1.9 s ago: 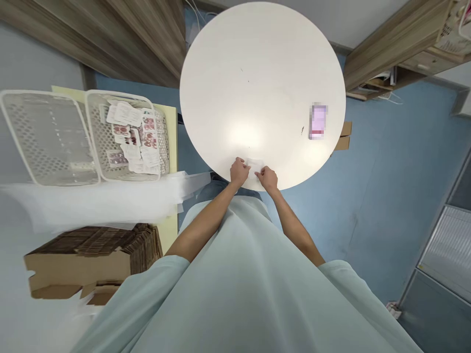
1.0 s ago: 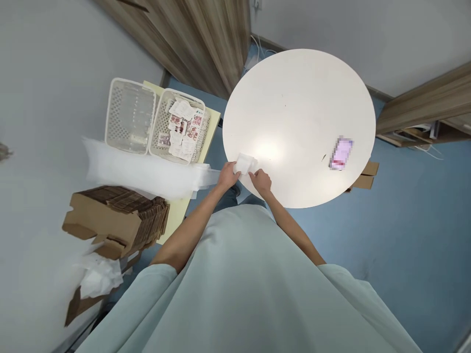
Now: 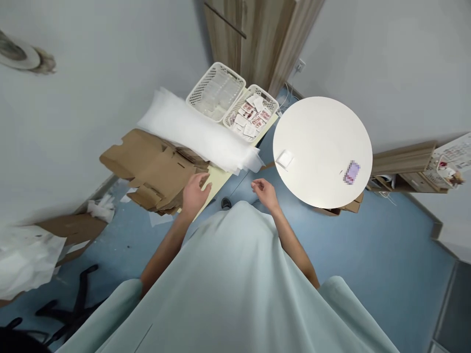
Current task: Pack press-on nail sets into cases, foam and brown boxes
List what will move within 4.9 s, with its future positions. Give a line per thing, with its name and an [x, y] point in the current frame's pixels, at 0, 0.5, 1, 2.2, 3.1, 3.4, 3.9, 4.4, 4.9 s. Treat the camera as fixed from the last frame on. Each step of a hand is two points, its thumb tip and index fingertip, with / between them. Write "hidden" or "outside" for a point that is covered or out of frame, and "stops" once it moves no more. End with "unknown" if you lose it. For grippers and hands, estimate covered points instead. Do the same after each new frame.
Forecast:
brown cardboard mailer box: [147, 167] [148, 166] [153, 167] [322, 161] [313, 173] stops
left hand: [211, 183]/[211, 175] [174, 189]/[179, 189] [176, 191]/[181, 189] [299, 178]/[312, 178] [297, 185]/[302, 184] [295, 183]/[298, 182] [291, 176]/[296, 176] unknown
right hand: [253, 184]/[252, 184] [203, 194]/[203, 188] [199, 199]/[192, 187] [343, 180]/[336, 188] [328, 181]/[328, 178] [317, 175]/[323, 169] [303, 190]/[318, 173] [307, 186]/[317, 172] [307, 186]/[316, 172]

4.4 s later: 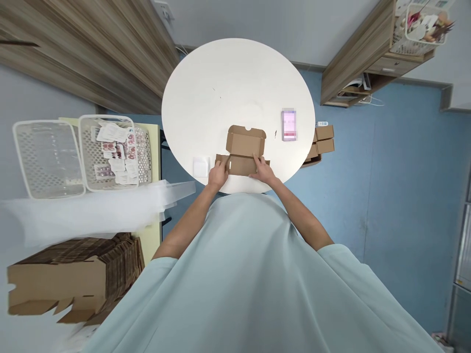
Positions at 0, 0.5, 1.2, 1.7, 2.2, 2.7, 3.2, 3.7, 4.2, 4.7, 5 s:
white foam-wrapped nail case: [201, 167] [201, 167] [201, 167] [201, 167] [201, 167] [201, 167] [201, 167] [204, 165] [228, 167] [245, 168] [246, 168]
right hand: [250, 176]/[252, 153] [250, 176]/[251, 153] [249, 179]/[250, 154] [264, 168]/[267, 160] [257, 169]/[259, 171] [263, 168]/[261, 171] [261, 168]/[264, 175] [262, 171]/[263, 176] [247, 168]/[248, 168] [252, 170]/[251, 175] [253, 170]/[251, 174]

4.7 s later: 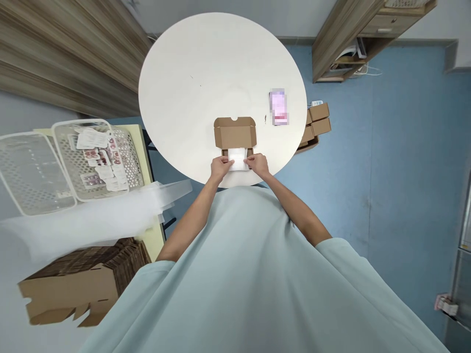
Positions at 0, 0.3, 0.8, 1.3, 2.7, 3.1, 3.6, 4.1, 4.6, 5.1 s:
brown cardboard mailer box: [236, 147] [236, 147] [238, 147] [238, 144] [242, 145] [243, 150] [243, 150] [242, 146] [245, 157] [244, 156]
left hand: [234, 161]/[231, 160] [232, 161]/[232, 157] [225, 152]/[221, 143] [226, 140]/[214, 124] [229, 159]/[232, 153] [233, 167]/[236, 161] [230, 165]/[232, 158] [229, 161]/[229, 152] [230, 157]/[232, 159] [233, 157]/[230, 153]
right hand: [245, 160]/[244, 165] [247, 160]/[245, 165] [251, 145]/[253, 148] [250, 132]/[257, 124] [260, 158]/[257, 153] [259, 165]/[257, 160] [260, 163]/[256, 157] [259, 158]/[256, 153] [261, 153]/[257, 158] [257, 153]/[256, 148]

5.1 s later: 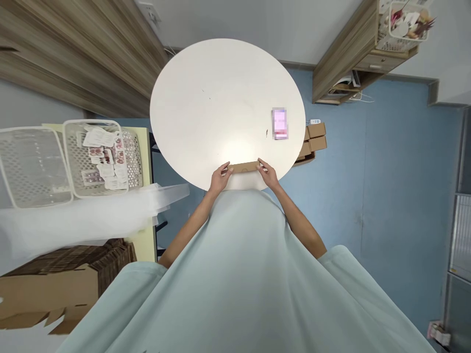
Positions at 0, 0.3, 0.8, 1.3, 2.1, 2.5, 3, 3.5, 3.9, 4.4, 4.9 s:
brown cardboard mailer box: [244, 167] [244, 167] [245, 172] [246, 182] [293, 203] [318, 199] [354, 186] [352, 158] [344, 134] [323, 128] [313, 129]
left hand: [234, 167]/[231, 162] [233, 167]/[231, 163] [234, 175]/[230, 169] [238, 191]/[233, 184] [282, 211]/[276, 200] [309, 208]/[300, 200] [347, 195]/[334, 188] [343, 166]/[334, 162] [335, 143]/[330, 139] [316, 136]/[313, 133] [307, 137]/[305, 135]
right hand: [257, 165]/[256, 159] [256, 164]/[255, 161] [259, 170]/[257, 166] [259, 186]/[258, 185] [309, 215]/[307, 208] [332, 210]/[328, 206] [370, 194]/[362, 191] [367, 163]/[362, 165] [357, 137]/[353, 142] [333, 132]/[331, 133] [322, 134]/[318, 133]

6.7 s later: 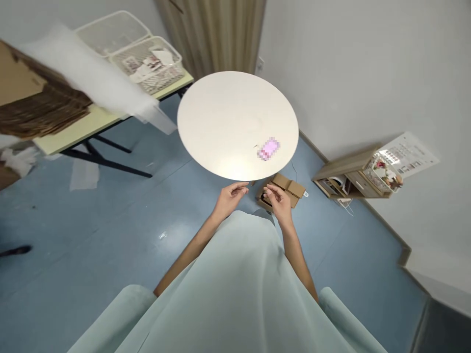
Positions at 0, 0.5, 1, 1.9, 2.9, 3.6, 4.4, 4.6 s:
pink press-on nail set card: hidden hidden hidden hidden [131, 57] [164, 72] [163, 72] [159, 72]
left hand: [247, 190]/[248, 185] [167, 169]/[175, 161] [90, 104]/[102, 106] [131, 80]/[143, 78] [130, 43]/[137, 56] [144, 45]/[182, 81] [154, 57]/[168, 75] [151, 55]/[160, 73]
right hand: [267, 190]/[265, 186] [185, 161]/[188, 161] [126, 101]/[133, 107] [106, 45]/[123, 61] [129, 54]/[144, 68] [167, 76]/[172, 98] [160, 74]/[166, 90] [157, 72]/[164, 92]

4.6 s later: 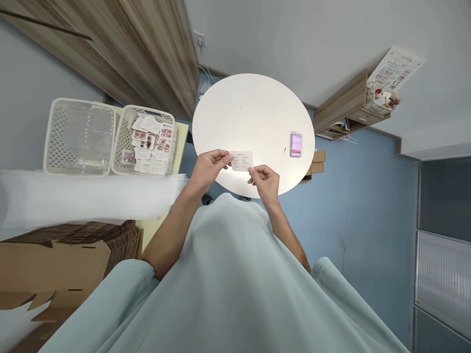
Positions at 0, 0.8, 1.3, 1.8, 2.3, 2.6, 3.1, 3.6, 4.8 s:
pink press-on nail set card: [241, 161] [231, 162] [232, 162] [235, 165] [239, 169] [244, 169] [244, 161] [249, 162] [219, 167]
left hand: [238, 155]/[232, 158] [232, 154]/[232, 147] [227, 153]/[222, 146] [230, 158]/[224, 149] [234, 161]/[230, 153] [239, 171]/[249, 170] [253, 174]/[240, 152] [247, 158]/[254, 162] [211, 168]/[206, 162]
right hand: [248, 165]/[250, 173] [233, 170]/[237, 171] [240, 166]/[241, 174] [245, 161]/[246, 167] [246, 161]/[248, 169] [252, 160]/[249, 168] [253, 162]/[255, 168] [250, 176]/[256, 148] [216, 175]/[217, 152]

